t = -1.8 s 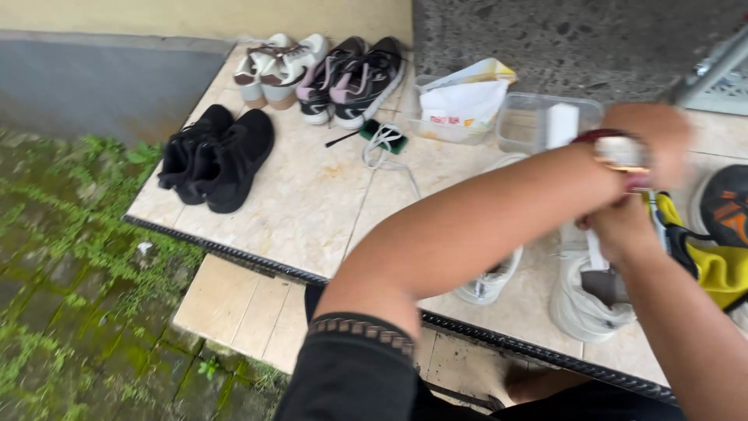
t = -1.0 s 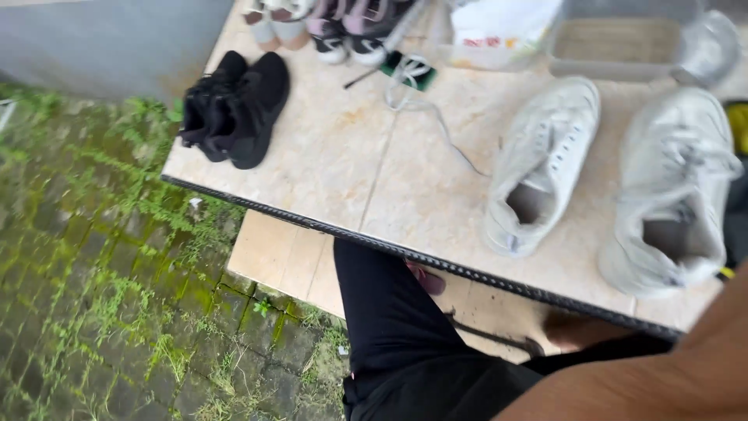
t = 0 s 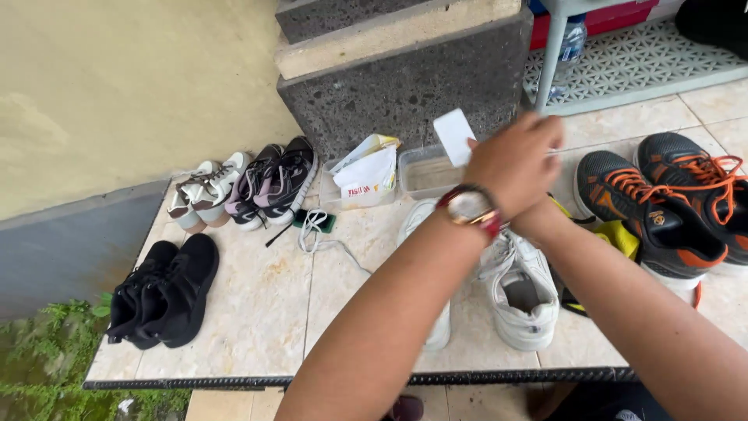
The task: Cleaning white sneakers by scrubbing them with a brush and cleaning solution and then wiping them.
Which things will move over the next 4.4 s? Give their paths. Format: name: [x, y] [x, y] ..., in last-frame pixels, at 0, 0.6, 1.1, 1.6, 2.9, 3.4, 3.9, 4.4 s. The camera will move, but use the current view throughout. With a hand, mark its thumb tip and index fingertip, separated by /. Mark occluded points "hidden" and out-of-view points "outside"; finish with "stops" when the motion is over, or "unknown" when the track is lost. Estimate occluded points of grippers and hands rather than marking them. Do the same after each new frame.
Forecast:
white long-handled scrub brush: [470, 158] [486, 203] [479, 206] [474, 204] [469, 255] [451, 223] [440, 236] [456, 219]
white unlaced sneaker: [421, 251] [427, 250] [423, 252] [418, 250] [400, 252] [406, 258] [397, 255] [401, 252]
left hand: [439, 179]/[438, 144] [453, 275]/[427, 269] [448, 270]/[433, 266] [433, 267]/[425, 267] [397, 260]/[387, 263] [410, 256]/[400, 259] [408, 254]/[403, 262] [400, 258]/[395, 264]
right hand: [490, 213]/[495, 182] [489, 216]/[486, 197] [491, 216]/[485, 200] [487, 217]/[480, 198] [481, 269]/[465, 246] [460, 233]/[448, 213] [447, 245]/[441, 225] [464, 227]/[460, 206]

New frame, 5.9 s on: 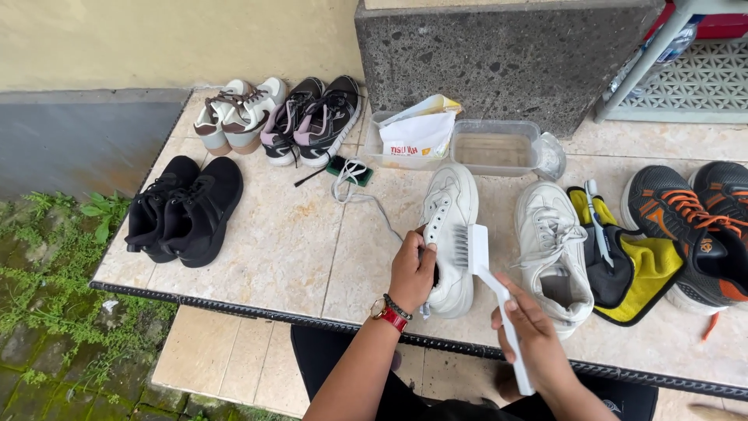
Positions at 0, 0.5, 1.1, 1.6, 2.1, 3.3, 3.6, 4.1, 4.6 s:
white long-handled scrub brush: [498, 292] [496, 298] [508, 291] [509, 290] [503, 305] [506, 272] [495, 305] [491, 263] [494, 223]
right hand: [509, 304]/[497, 275] [503, 312]/[494, 280] [518, 301]/[505, 274] [519, 304]/[505, 272] [514, 318]/[500, 287] [515, 282]/[504, 252] [504, 314]/[490, 283] [498, 269]/[491, 244] [501, 228]/[494, 209]

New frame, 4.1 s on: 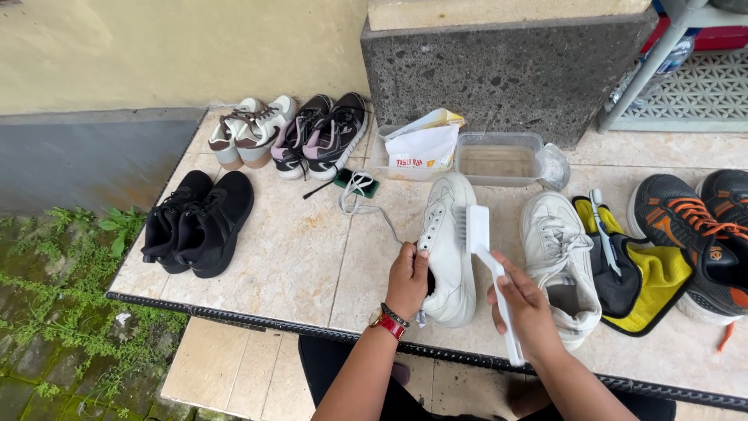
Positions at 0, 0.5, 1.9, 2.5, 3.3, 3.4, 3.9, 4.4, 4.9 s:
white long-handled scrub brush: [494, 271] [496, 232] [489, 235] [504, 205] [491, 228] [504, 207] [501, 209] [486, 230] [498, 233]
right hand: [501, 277]/[494, 253] [503, 236]/[496, 218] [497, 243]/[492, 221] [515, 213]/[508, 191] [499, 231]/[486, 211] [516, 213]/[506, 191] [514, 210]/[503, 192] [498, 234]/[485, 214] [510, 238]/[497, 216]

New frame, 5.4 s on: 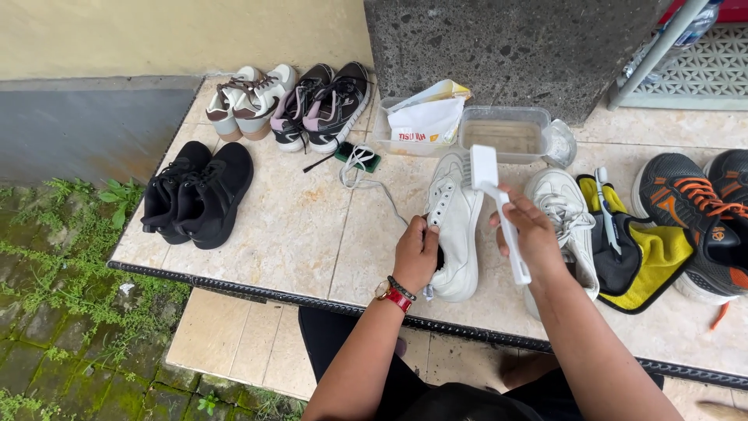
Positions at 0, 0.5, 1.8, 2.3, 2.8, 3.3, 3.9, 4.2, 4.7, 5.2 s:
white long-handled scrub brush: [500, 203] [477, 218] [479, 230] [484, 234] [492, 219] [502, 210] [487, 254] [477, 248] [490, 208] [506, 202]
right hand: [511, 209]/[502, 189] [482, 224]/[473, 198] [487, 236]/[473, 214] [498, 240]/[480, 216] [506, 226]/[493, 201] [516, 220]/[504, 194] [502, 262]/[485, 236] [489, 256]/[475, 232] [504, 217]/[494, 192] [520, 210]/[510, 186]

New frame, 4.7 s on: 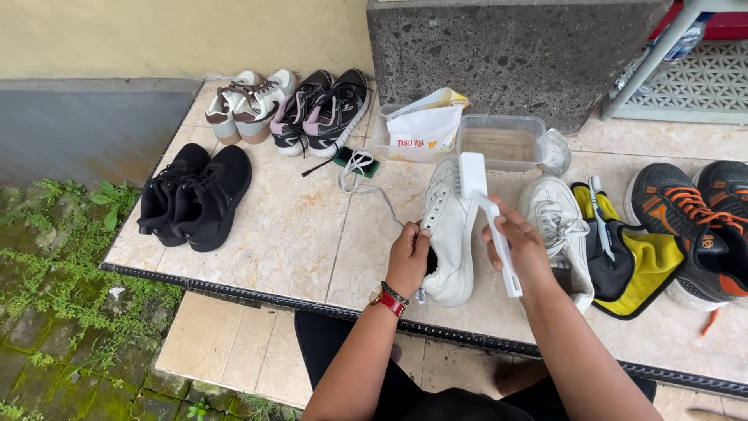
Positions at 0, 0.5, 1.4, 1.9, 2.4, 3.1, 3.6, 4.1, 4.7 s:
white long-handled scrub brush: [489, 213] [504, 208] [482, 239] [499, 249] [513, 261] [489, 265] [505, 285] [530, 235] [486, 197]
white unlaced sneaker: [449, 232] [448, 231] [447, 231] [448, 231] [449, 230] [453, 232] [462, 230] [464, 237] [464, 241]
left hand: [423, 232]/[423, 244] [425, 234]/[418, 243] [425, 234]/[419, 243] [424, 233]/[418, 245] [424, 233]/[419, 245] [437, 232]/[433, 244] [461, 236]/[460, 242] [450, 255]/[444, 227] [443, 250]/[446, 232]
right hand: [502, 222]/[492, 198] [517, 215]/[508, 192] [494, 250]/[484, 225] [512, 259]/[497, 234] [526, 275]/[512, 246] [501, 276]/[485, 248] [515, 298]/[503, 267] [539, 239]/[523, 213] [488, 198]/[482, 179]

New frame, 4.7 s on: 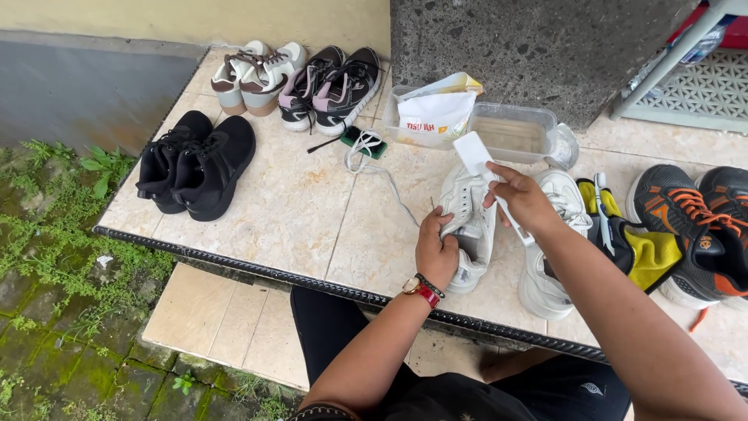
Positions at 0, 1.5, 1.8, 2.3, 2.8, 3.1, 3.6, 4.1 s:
white long-handled scrub brush: [493, 184] [504, 188] [492, 178] [480, 198] [527, 168] [511, 202] [515, 200] [533, 150]
white unlaced sneaker: [467, 227] [470, 225] [469, 224] [472, 221] [463, 208] [469, 212] [460, 218] [465, 210]
left hand: [445, 235]/[450, 217] [443, 236]/[447, 219] [443, 237]/[448, 220] [447, 232]/[438, 223] [460, 239]/[459, 226] [474, 251]/[465, 233] [461, 243]/[445, 219] [470, 244]/[451, 225]
right hand: [496, 185]/[490, 166] [512, 191]/[496, 173] [496, 181]/[486, 165] [488, 199]/[472, 186] [533, 170]/[525, 159] [522, 206]/[509, 189] [528, 207]/[516, 190] [534, 143]/[534, 139]

